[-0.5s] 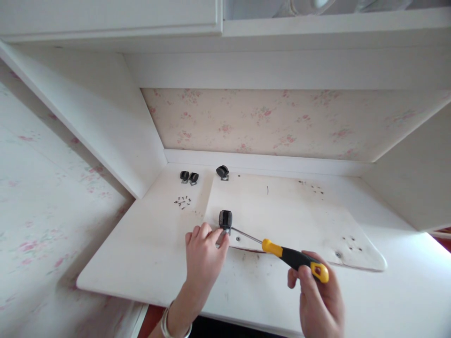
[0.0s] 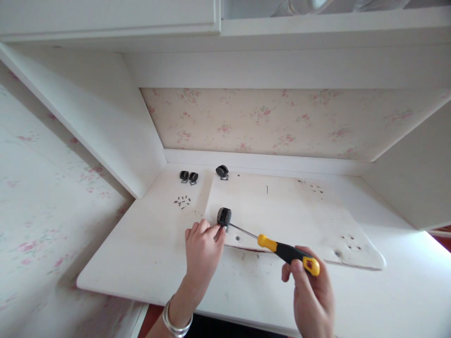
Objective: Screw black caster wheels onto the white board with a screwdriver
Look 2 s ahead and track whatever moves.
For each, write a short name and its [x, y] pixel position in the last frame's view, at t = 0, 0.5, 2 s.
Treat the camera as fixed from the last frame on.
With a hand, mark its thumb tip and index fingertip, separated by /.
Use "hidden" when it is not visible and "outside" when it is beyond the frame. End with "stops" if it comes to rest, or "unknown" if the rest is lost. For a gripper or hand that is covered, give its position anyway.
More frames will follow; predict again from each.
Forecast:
left hand: [221, 229]/[221, 232] [220, 229]/[221, 232] [206, 237]/[218, 230]

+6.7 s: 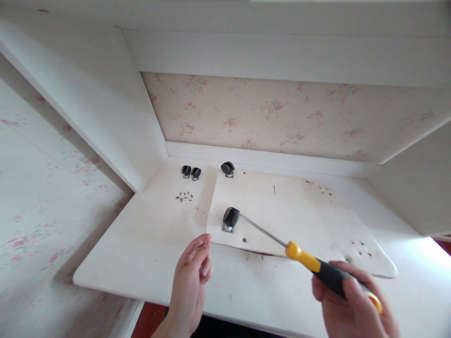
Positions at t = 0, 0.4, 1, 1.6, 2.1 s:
yellow and black screwdriver: [307, 260] [295, 241] [271, 229] [243, 212] [239, 210]
small dark screw: hidden [234, 236] [225, 230] hidden hidden
left hand: [208, 242]/[209, 238] [220, 258]/[224, 255] [221, 251]/[225, 251] [222, 247]/[226, 247] [221, 247]/[227, 246]
right hand: [341, 275]/[335, 268] [319, 230]/[318, 233] [283, 217]/[288, 221] [246, 204]/[249, 193] [241, 201]/[255, 198]

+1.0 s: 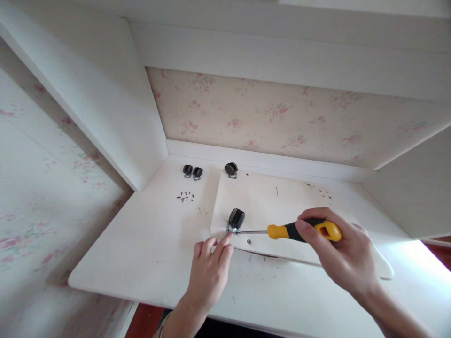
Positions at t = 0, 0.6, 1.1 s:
yellow and black screwdriver: [283, 232] [259, 215] [255, 212]
right hand: [297, 220]/[300, 224] [263, 207]/[264, 196] [258, 204]/[269, 201]

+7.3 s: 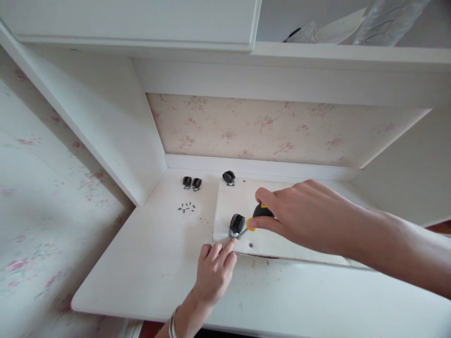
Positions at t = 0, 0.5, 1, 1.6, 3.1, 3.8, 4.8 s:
yellow and black screwdriver: hidden [253, 224] [252, 224] [251, 226] [272, 226] [273, 232] [264, 232]

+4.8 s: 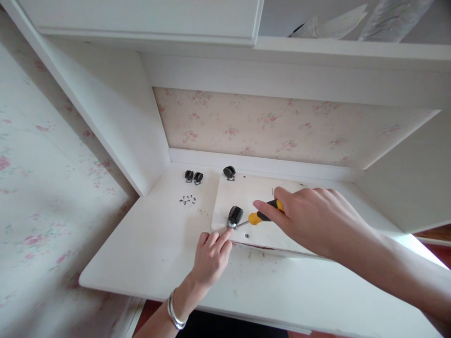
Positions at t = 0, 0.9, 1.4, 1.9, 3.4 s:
yellow and black screwdriver: [258, 218] [252, 217] [250, 210] [248, 211] hidden
right hand: [260, 205]/[284, 210] [261, 209]/[274, 212] [248, 192]/[273, 200] [258, 206]/[262, 206] unknown

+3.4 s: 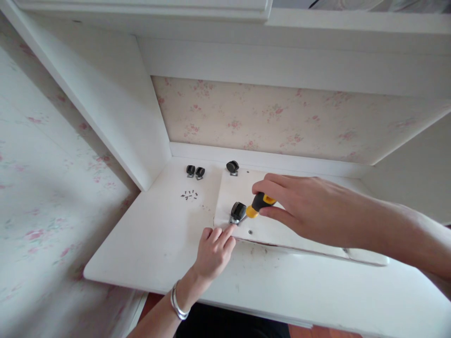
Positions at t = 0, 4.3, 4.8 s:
left hand: [233, 239]/[232, 245] [215, 224]/[214, 226] [215, 223]/[213, 227]

